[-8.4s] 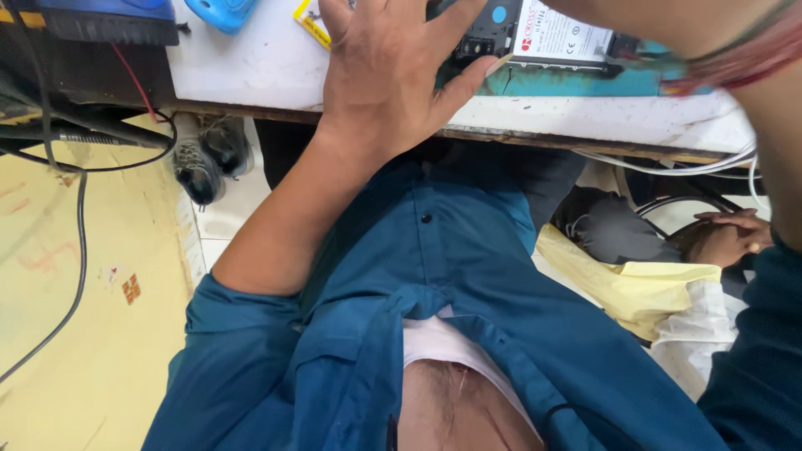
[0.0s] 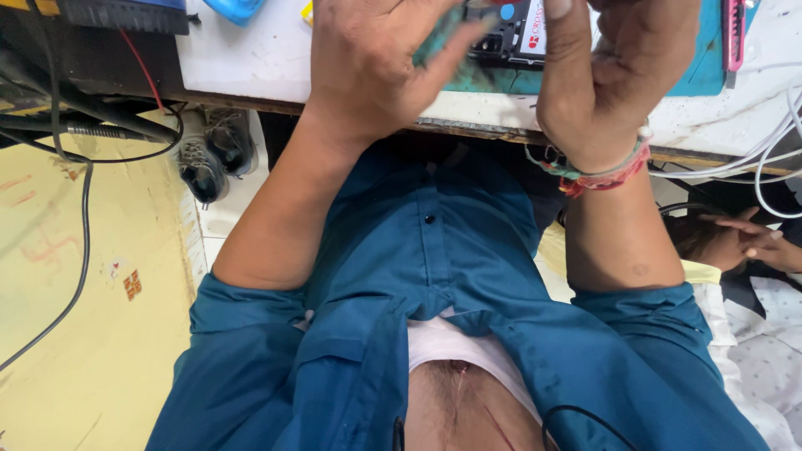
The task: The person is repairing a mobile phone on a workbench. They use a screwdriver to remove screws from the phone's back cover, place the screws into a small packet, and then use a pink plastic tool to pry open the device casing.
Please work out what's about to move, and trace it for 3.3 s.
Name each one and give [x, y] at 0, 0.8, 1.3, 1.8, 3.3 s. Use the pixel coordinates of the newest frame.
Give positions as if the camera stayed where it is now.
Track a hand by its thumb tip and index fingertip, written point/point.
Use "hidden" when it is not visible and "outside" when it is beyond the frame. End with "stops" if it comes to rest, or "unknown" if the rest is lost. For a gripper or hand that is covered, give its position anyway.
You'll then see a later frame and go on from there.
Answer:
red precision screwdriver: hidden [540, 63] [513, 51] hidden hidden
left hand: [475, 47]/outside [478, 82]/[474, 19] [467, 81]/[468, 26] [469, 82]/[468, 27] [472, 79]/[475, 29]
right hand: outside [526, 59]/[546, 35] [544, 62]/[592, 46] [543, 59]/[583, 31] [551, 63]/[576, 45]

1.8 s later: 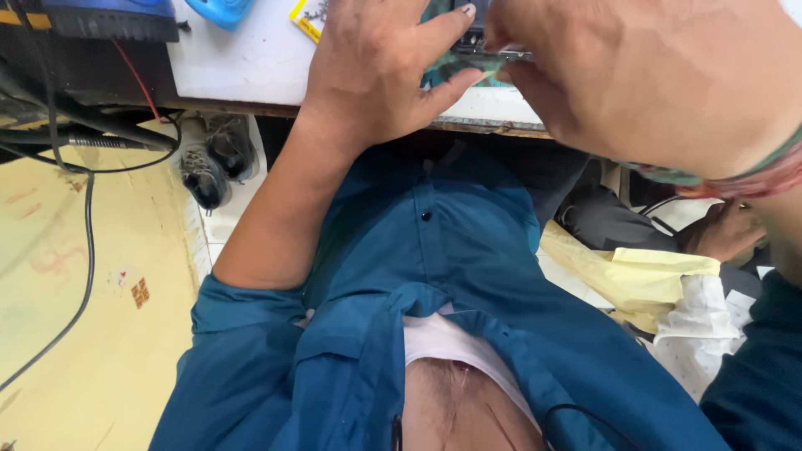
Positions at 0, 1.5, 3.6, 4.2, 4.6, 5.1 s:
left hand: [459, 78]/[454, 23] [462, 74]/[462, 25] [370, 46]/outside [386, 40]/outside [413, 19]/outside [424, 19]/[425, 8]
right hand: [529, 49]/[567, 20] [537, 53]/[560, 34] outside outside outside outside

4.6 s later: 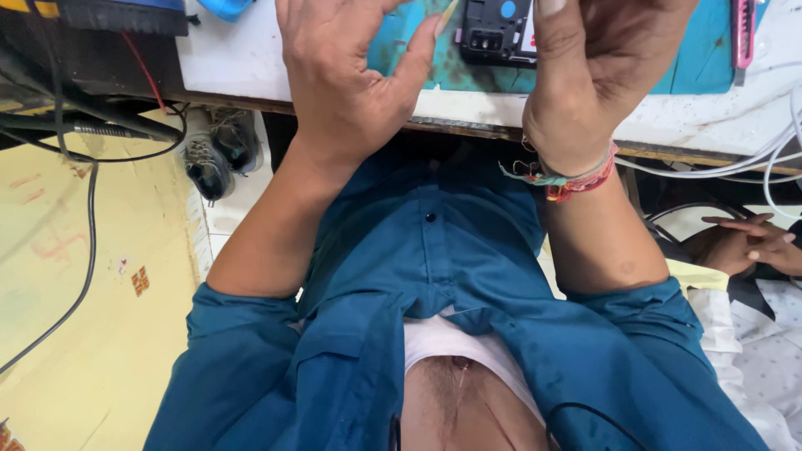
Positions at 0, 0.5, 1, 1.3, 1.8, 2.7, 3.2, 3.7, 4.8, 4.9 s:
red precision screwdriver: hidden [525, 5] [538, 10] [520, 29] [523, 12] [607, 20] [589, 27] [580, 27] [505, 13] [510, 13]
left hand: [431, 24]/outside [442, 24]/[445, 13] [445, 27]/[448, 17] [444, 30]/[445, 19] [443, 31]/[443, 23] [383, 39]/outside [387, 46]/[370, 4] [386, 53]/outside [442, 97]/outside [444, 96]/outside
right hand: outside [571, 6]/outside [562, 17]/outside [518, 40]/[566, 16] [525, 19]/outside [610, 31]/[688, 9] [596, 43]/[659, 19] [588, 39]/[640, 27] [525, 13]/outside [534, 16]/[588, 8]

